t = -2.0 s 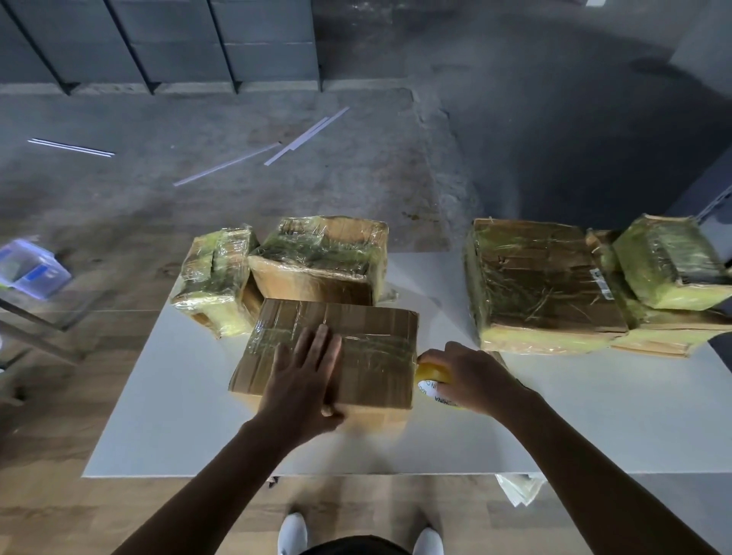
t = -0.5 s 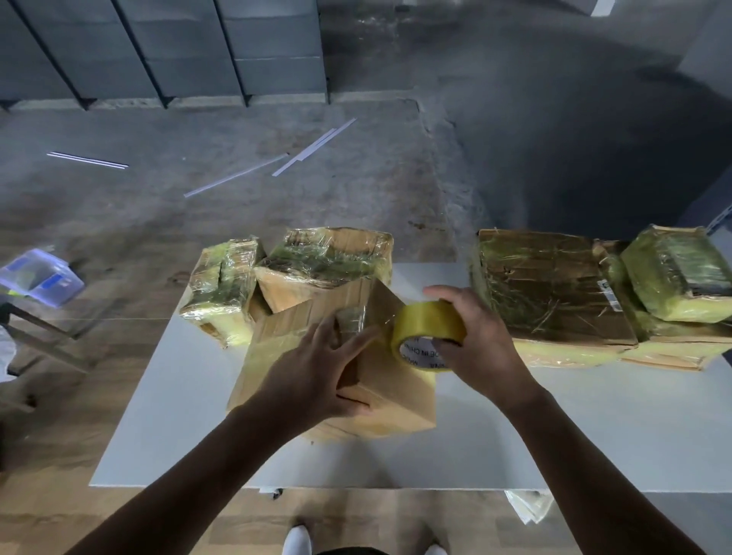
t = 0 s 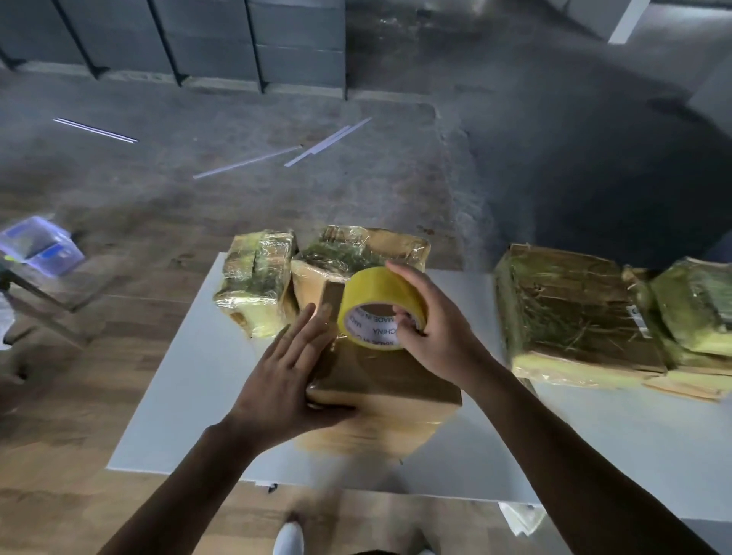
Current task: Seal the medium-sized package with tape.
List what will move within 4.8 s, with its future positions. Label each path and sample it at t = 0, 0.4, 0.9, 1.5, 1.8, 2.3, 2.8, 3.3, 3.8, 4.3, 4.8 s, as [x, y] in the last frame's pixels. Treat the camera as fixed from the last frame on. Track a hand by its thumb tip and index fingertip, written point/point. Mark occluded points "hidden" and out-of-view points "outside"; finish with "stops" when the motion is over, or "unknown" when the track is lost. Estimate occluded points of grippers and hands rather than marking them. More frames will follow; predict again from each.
medium brown cardboard box: [377, 372] [346, 370] [351, 369] [354, 368] [364, 366] [359, 366] [361, 366] [352, 367] [381, 372] [366, 379] [407, 395]
yellow tape roll: [381, 309] [352, 316] [397, 330] [414, 330] [476, 367] [464, 382] [466, 382] [455, 372] [428, 326] [401, 370] [417, 381]
left hand: [359, 409]/[337, 326] [318, 405]/[302, 328] [325, 411]/[319, 323] [348, 419]/[338, 320] [348, 420]/[335, 324] [380, 417]/[375, 320] [420, 427]/[438, 362] [412, 435]/[420, 380] [397, 405]/[385, 344] [313, 408]/[296, 366] [346, 380]/[355, 366]
right hand: [394, 317]/[386, 260] [369, 317]/[338, 259] [420, 326]/[373, 283] [424, 326]/[397, 287] [468, 367]/[440, 327] [457, 374]/[428, 335] [461, 378]/[435, 343] [460, 379]/[437, 335] [432, 332]/[416, 278] [398, 375]/[374, 335] [411, 384]/[390, 349]

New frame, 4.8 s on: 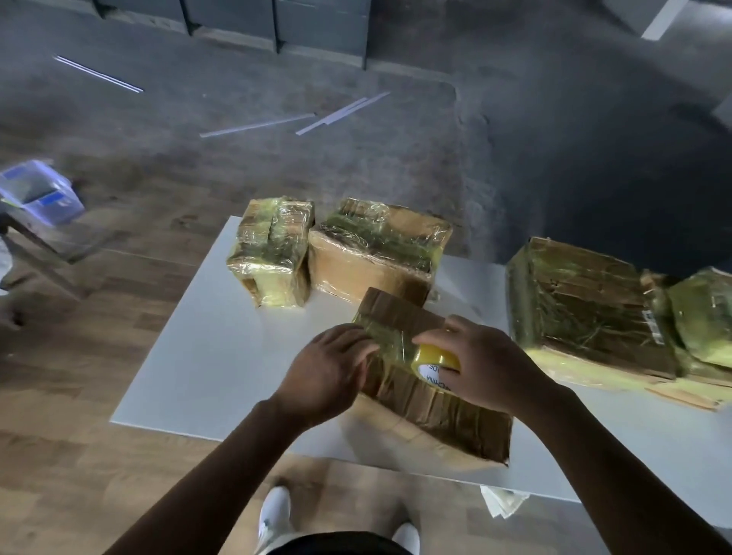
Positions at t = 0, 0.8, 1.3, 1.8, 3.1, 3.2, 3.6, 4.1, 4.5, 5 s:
medium brown cardboard box: [426, 378] [427, 377] [419, 371] [416, 372] [415, 367] [405, 363] [374, 352] [382, 352] stops
yellow tape roll: [437, 365] [472, 376] [515, 388] [556, 441] [529, 430] [522, 423] [500, 400] [518, 415] [512, 416] [507, 414]
left hand: [364, 357]/[373, 343] [385, 376]/[401, 353] [397, 376]/[412, 349] [395, 373]/[407, 341] [452, 461]/[463, 414] [445, 454]/[454, 408] [422, 430]/[437, 381] [450, 448]/[447, 397] [534, 443]/[532, 433] [524, 430]/[525, 428]
right hand: [430, 367]/[411, 330] [463, 396]/[451, 345] [500, 400]/[495, 354] [550, 450]/[540, 409] [544, 436]/[536, 397] [537, 428]/[525, 384] [516, 405]/[502, 358] [524, 417]/[515, 364] [508, 420]/[516, 368] [507, 425]/[508, 391]

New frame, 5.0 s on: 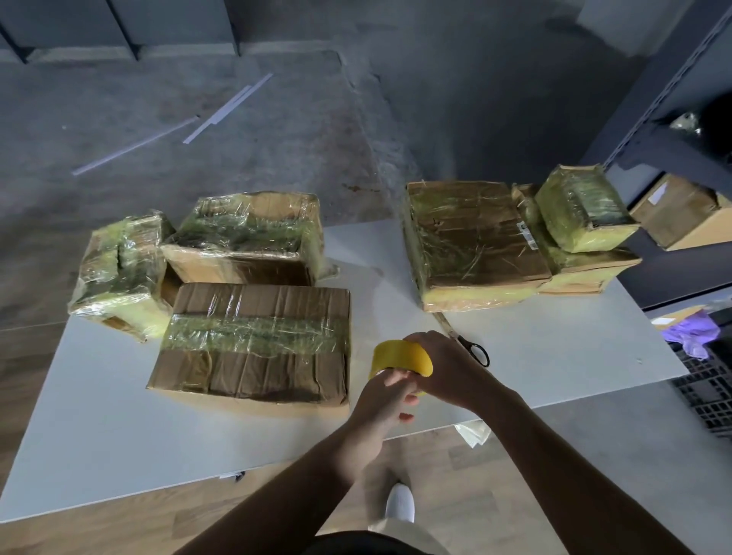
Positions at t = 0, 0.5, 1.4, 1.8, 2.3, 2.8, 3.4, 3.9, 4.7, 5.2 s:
yellow tape roll: [401, 363] [387, 362] [398, 365] stops
black-handled scissors: [464, 342] [464, 342] [451, 343] [450, 361] [435, 344] [417, 310] [420, 311] [406, 310] [395, 317] [402, 315]
left hand: [415, 373]/[419, 370] [398, 362]/[398, 368] [406, 368]/[407, 371] [406, 368]/[410, 372] [407, 366]/[412, 373] [409, 366]/[415, 370] [410, 370]/[419, 376] stops
right hand: [404, 374]/[401, 341] [442, 353]/[433, 340] [455, 354]/[467, 347] [462, 386]/[464, 389] [438, 357]/[438, 352] [434, 323]/[441, 316] [439, 323]/[429, 312] [426, 319]/[409, 305] [412, 323]/[396, 310] [422, 320]/[405, 308]

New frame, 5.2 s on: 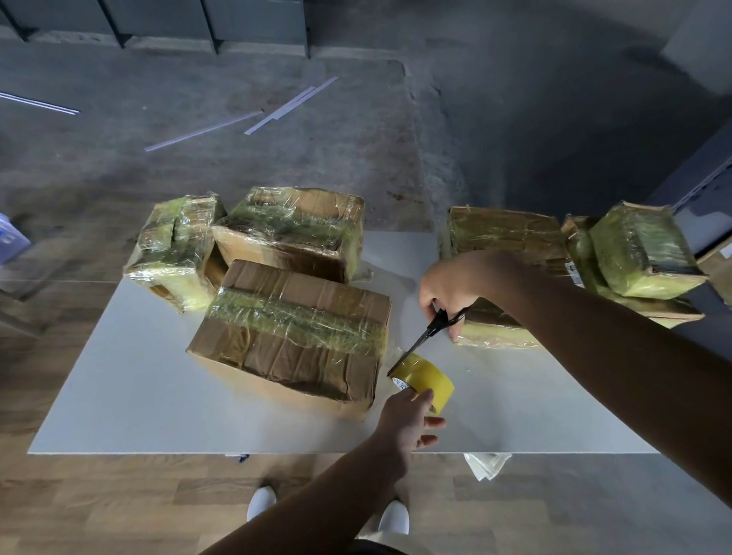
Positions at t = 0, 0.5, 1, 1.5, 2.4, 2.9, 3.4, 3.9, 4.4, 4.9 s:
yellow tape roll: [421, 381] [422, 387] [433, 389] [424, 385] [461, 364] [460, 373] stops
black-handled scissors: [431, 330] [435, 331] [439, 334] [456, 372] [444, 358] [456, 377] stops
left hand: [430, 389]/[436, 395] [427, 395]/[432, 402] [440, 397]/[442, 399] [432, 388]/[434, 393] [451, 398]/[453, 412] [366, 318]/[376, 310] [348, 360]/[358, 344] [327, 343]/[330, 303] [244, 305]/[221, 277] [229, 295]/[231, 317]
right hand: [451, 338]/[436, 324] [455, 338]/[439, 322] [456, 362]/[446, 322] [460, 379]/[470, 376] [448, 382]/[444, 361] [377, 353]/[391, 333] [368, 341]/[387, 325] [336, 316]/[383, 293] [362, 313]/[370, 315] [271, 361]/[305, 313]

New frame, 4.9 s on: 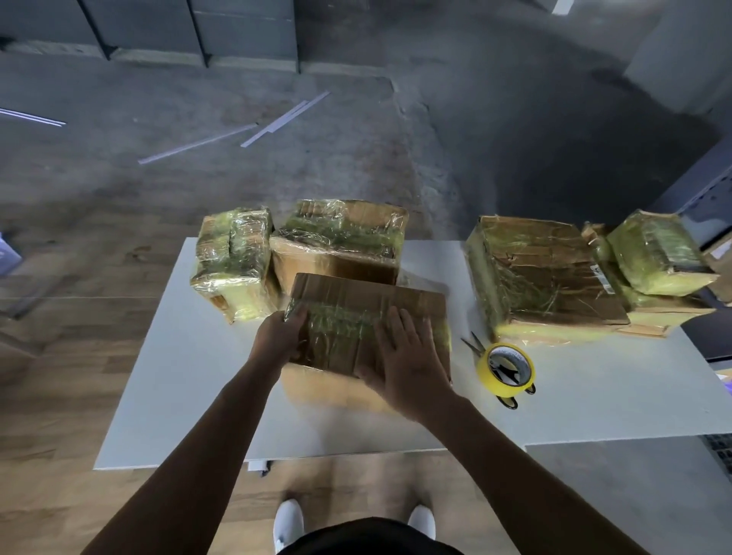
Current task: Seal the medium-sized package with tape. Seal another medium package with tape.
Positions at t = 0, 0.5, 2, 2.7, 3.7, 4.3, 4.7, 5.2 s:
medium brown cardboard box: [365, 338] [387, 337] [420, 325] [454, 281] [572, 234] [565, 241] [570, 238] [570, 238]
left hand: [304, 303]/[302, 323] [322, 299]/[322, 311] [412, 285]/[393, 235] [425, 279]/[417, 260] [565, 209]/[545, 208] [573, 269]/[556, 229] [522, 244]/[502, 227] [368, 244]/[373, 216]
right hand: [360, 363]/[379, 317] [370, 390]/[385, 332] [483, 299]/[507, 261] [500, 271]/[498, 249] [651, 213]/[653, 208] [593, 269]/[623, 226] [540, 244]/[541, 220] [404, 247]/[401, 224]

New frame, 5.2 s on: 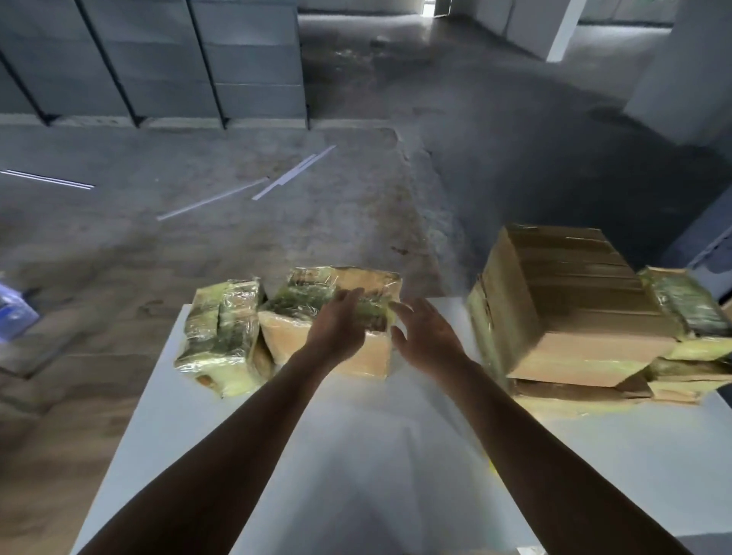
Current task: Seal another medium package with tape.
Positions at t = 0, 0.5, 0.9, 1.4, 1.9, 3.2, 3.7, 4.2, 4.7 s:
medium box wrapped in shiny tape: [331, 319] [343, 333] [365, 397] [370, 406] [376, 409] [362, 427] [355, 432] [362, 435] [369, 425]
left hand: [355, 321]/[361, 289] [333, 339]/[351, 326] [325, 403]/[348, 404] [356, 397]/[364, 388] [354, 404]/[362, 397] [349, 422]/[355, 415] [360, 443]/[368, 409] [457, 431]/[463, 425] [510, 424]/[518, 426]
right hand: [393, 323]/[390, 297] [383, 337]/[383, 315] [360, 385]/[373, 338] [378, 394]/[384, 344] [372, 390]/[382, 356] [370, 410]/[362, 360] [410, 390]/[415, 365] [477, 399]/[472, 407] [511, 448]/[514, 456]

